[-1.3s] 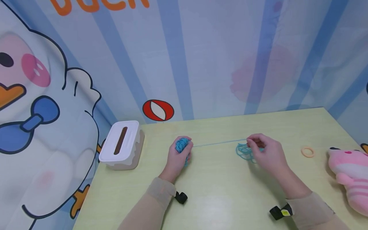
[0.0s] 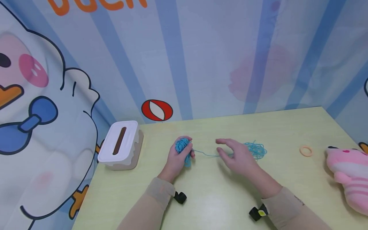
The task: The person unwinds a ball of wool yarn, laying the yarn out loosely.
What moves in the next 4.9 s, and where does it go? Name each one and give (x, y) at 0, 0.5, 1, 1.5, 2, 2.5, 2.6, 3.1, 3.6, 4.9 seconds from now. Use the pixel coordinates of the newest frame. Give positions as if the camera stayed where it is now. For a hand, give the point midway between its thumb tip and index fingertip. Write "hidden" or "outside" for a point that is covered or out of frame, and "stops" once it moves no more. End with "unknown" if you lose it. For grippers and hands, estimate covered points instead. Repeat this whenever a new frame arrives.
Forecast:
right hand: (214, 142) (198, 149) (217, 142) (239, 139) (255, 139) (251, 143) (243, 141) (198, 146) (201, 149) (238, 139)

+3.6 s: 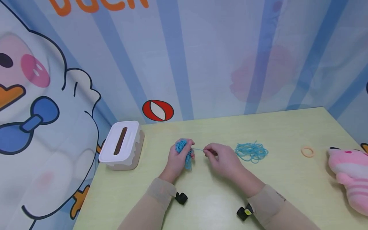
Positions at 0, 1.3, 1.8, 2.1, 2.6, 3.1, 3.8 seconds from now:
right hand: (202, 149) (239, 139) (254, 138) (254, 144) (223, 142) (200, 149) (223, 138)

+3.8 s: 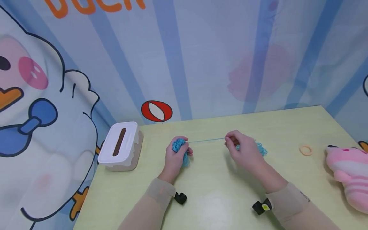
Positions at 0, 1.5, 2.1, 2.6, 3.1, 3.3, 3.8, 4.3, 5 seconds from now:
right hand: (222, 138) (252, 142) (199, 144) (200, 146) (213, 140) (220, 138) (242, 131) (258, 133) (231, 137)

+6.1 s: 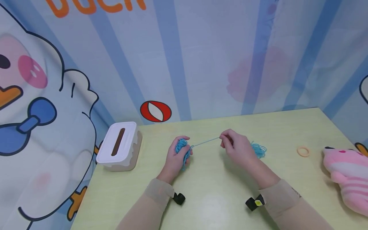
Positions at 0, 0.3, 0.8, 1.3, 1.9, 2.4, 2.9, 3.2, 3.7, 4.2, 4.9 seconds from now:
right hand: (217, 137) (230, 134) (249, 131) (256, 138) (228, 136) (195, 144) (207, 135) (215, 134) (229, 135) (236, 134) (245, 136)

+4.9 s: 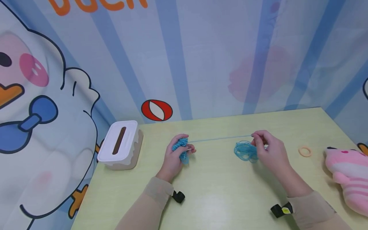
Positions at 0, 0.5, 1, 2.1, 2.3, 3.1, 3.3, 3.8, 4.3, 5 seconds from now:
ball of blue wool yarn: (181, 147) (180, 149) (184, 149) (185, 150) (184, 148) (183, 150) (183, 150) (185, 148) (188, 149) (189, 146)
right hand: (246, 135) (253, 137) (247, 143) (203, 142) (209, 141) (221, 142) (227, 141) (232, 142) (207, 141) (200, 142)

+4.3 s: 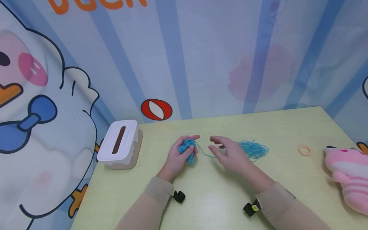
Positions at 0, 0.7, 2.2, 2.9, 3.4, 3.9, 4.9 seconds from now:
right hand: (207, 140) (200, 141) (253, 140) (198, 143) (214, 135) (239, 132) (243, 137)

